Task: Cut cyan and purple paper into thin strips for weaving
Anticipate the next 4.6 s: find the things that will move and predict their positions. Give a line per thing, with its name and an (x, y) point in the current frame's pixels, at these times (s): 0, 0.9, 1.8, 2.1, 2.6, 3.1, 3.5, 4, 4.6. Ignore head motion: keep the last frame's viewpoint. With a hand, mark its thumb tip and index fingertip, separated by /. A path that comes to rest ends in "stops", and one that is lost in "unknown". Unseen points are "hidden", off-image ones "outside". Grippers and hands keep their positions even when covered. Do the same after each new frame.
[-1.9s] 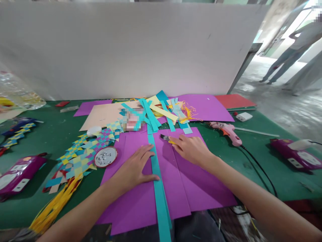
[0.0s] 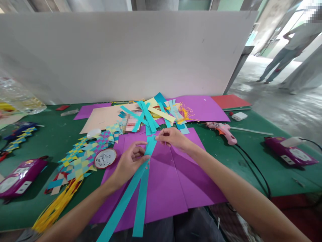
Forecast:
red and yellow handled scissors: hidden hidden hidden hidden hidden (156, 111) (154, 112) (168, 96) (174, 135)
cyan paper strip: (128, 194) (147, 150) stops
cyan paper strip: (143, 187) (163, 188) (172, 183) (157, 181) (158, 177) (154, 166) (153, 165) (153, 169) (163, 172)
left hand: (150, 156)/(146, 146) (145, 129)/(140, 120) (160, 141)/(159, 139) (150, 137)/(149, 142) (151, 139)/(150, 143) (152, 143)/(152, 148) (151, 141)/(151, 146) (151, 141)/(150, 145) (149, 138)/(148, 142)
right hand: (154, 139)/(161, 142) (155, 172)/(159, 157) (162, 168)/(168, 160) (162, 163)/(165, 163) (161, 113)/(160, 111) (164, 110)/(167, 110) (156, 112)/(154, 110) (168, 98)/(166, 94) (170, 140)/(169, 129)

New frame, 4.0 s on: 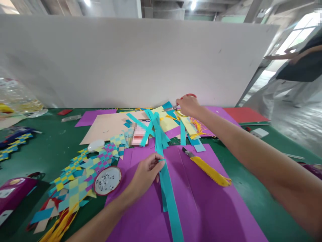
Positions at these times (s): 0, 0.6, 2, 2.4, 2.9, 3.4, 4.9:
red and yellow handled scissors: (181, 106) (195, 156) (182, 177) (190, 127) (182, 124) (186, 127) (186, 127)
cyan paper strip: (171, 202) (185, 210) (171, 211) (185, 209) (179, 206) (181, 206) (147, 147)
left hand: (166, 161)/(164, 166) (166, 159)/(163, 162) (161, 157)/(160, 160) (161, 155)/(159, 160) (159, 154)/(157, 155) (154, 150)/(150, 149) (152, 149)/(150, 151)
right hand: (182, 109)/(179, 104) (190, 162)/(188, 147) (174, 177)/(175, 165) (187, 134)/(188, 124) (179, 124)/(180, 120) (160, 172)/(174, 178) (176, 175)/(184, 185)

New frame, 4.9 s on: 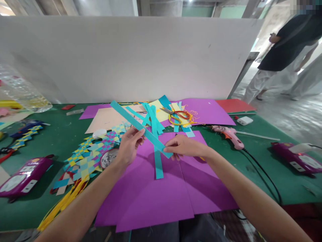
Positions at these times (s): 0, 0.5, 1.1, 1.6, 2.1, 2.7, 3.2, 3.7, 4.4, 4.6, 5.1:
red and yellow handled scissors: (177, 116) (177, 116) (177, 116) (177, 116) (177, 116) (177, 116) (174, 114) (176, 113) (187, 98) (188, 112) (174, 143)
cyan paper strip: (141, 129) (149, 171) (142, 131) (135, 133) (130, 142) (138, 153) (122, 156) (121, 154) (117, 145) (121, 146) (115, 155)
left hand: (146, 130)/(144, 133) (160, 146)/(162, 145) (151, 135)/(148, 135) (153, 138)/(152, 139) (159, 144)/(158, 145) (162, 154)/(161, 154) (159, 151)/(156, 148) (158, 150)/(156, 147) (159, 148)/(156, 147) (160, 148)/(156, 148) (164, 152)/(163, 151)
right hand: (165, 151)/(172, 158) (175, 128)/(166, 126) (158, 149)/(171, 153) (164, 145)/(176, 150) (167, 145)/(171, 152) (195, 143)/(193, 144) (177, 118)/(180, 118) (174, 115)/(178, 109) (183, 96)/(180, 99) (179, 118)/(180, 111) (167, 150)/(167, 138)

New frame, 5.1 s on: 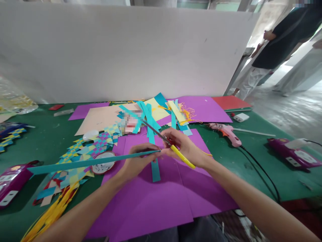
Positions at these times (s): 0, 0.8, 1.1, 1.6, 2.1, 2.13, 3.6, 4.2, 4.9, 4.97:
red and yellow handled scissors: (170, 144) (178, 143) (178, 143) (178, 143) (178, 144) (178, 144) (175, 145) stops
cyan paper strip: (105, 160) (100, 166) (101, 166) (101, 165) (101, 165) (101, 165) (98, 164) stops
left hand: (159, 153)/(159, 152) (155, 150)/(153, 147) (154, 150)/(154, 147) (154, 149)/(153, 146) (152, 149)/(152, 146) (152, 149)/(152, 146) (154, 152)/(154, 148) stops
right hand: (163, 152)/(163, 139) (182, 143)/(173, 137) (182, 144)/(173, 137) (180, 144)/(172, 138) (180, 145)/(172, 139) (180, 145)/(172, 139) (174, 151)/(171, 142) (173, 156)/(172, 144) (173, 160)/(171, 143) (172, 160)/(171, 143)

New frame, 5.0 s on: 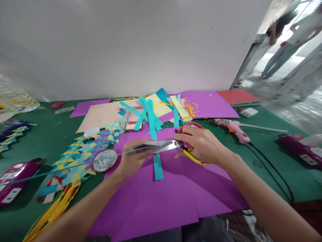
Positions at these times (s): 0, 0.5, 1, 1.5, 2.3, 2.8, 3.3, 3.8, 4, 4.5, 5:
cyan paper strip: (97, 161) (99, 157) (99, 156) (98, 158) (102, 153) (99, 154) (100, 154) (101, 153) (101, 153) (105, 155) (108, 152)
left hand: (157, 150)/(157, 146) (159, 148)/(158, 146) (158, 148)/(158, 147) (159, 149)/(159, 148) (158, 147)/(160, 146) (155, 147)/(156, 147) (154, 147)/(155, 151) (154, 146)/(155, 150) (156, 146)/(156, 151) (161, 151)/(163, 150) (156, 146)/(157, 146)
right hand: (176, 158)/(174, 140) (175, 157)/(174, 141) (177, 151)/(175, 142) (175, 153)/(174, 139) (175, 155)/(173, 136) (175, 158)/(176, 141) (175, 158)/(176, 142) (175, 155)/(176, 143) (176, 152)/(176, 142) (177, 148)/(168, 138) (176, 158)/(175, 139)

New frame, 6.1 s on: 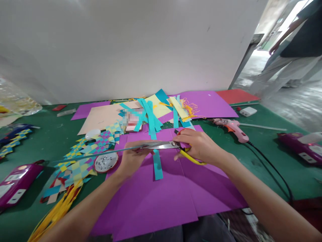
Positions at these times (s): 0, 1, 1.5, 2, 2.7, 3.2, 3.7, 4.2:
red and yellow handled scissors: (176, 144) (182, 140) (179, 142) (179, 142) (183, 140) (179, 142) stops
cyan paper strip: (108, 153) (118, 136) (123, 140) (125, 140) (127, 137) (136, 143) (138, 144) (142, 145)
left hand: (152, 148)/(154, 152) (148, 141)/(149, 139) (152, 143)/(153, 146) (151, 143)/(152, 145) (151, 142)/(150, 142) (153, 145)/(152, 145) (153, 146)/(153, 145) (154, 147)/(155, 144)
right hand: (174, 161)/(174, 144) (179, 147)/(179, 138) (176, 157)/(176, 140) (176, 156)/(178, 143) (180, 152)/(179, 139) (178, 157)/(178, 141) (178, 157)/(178, 143) (178, 152)/(178, 142)

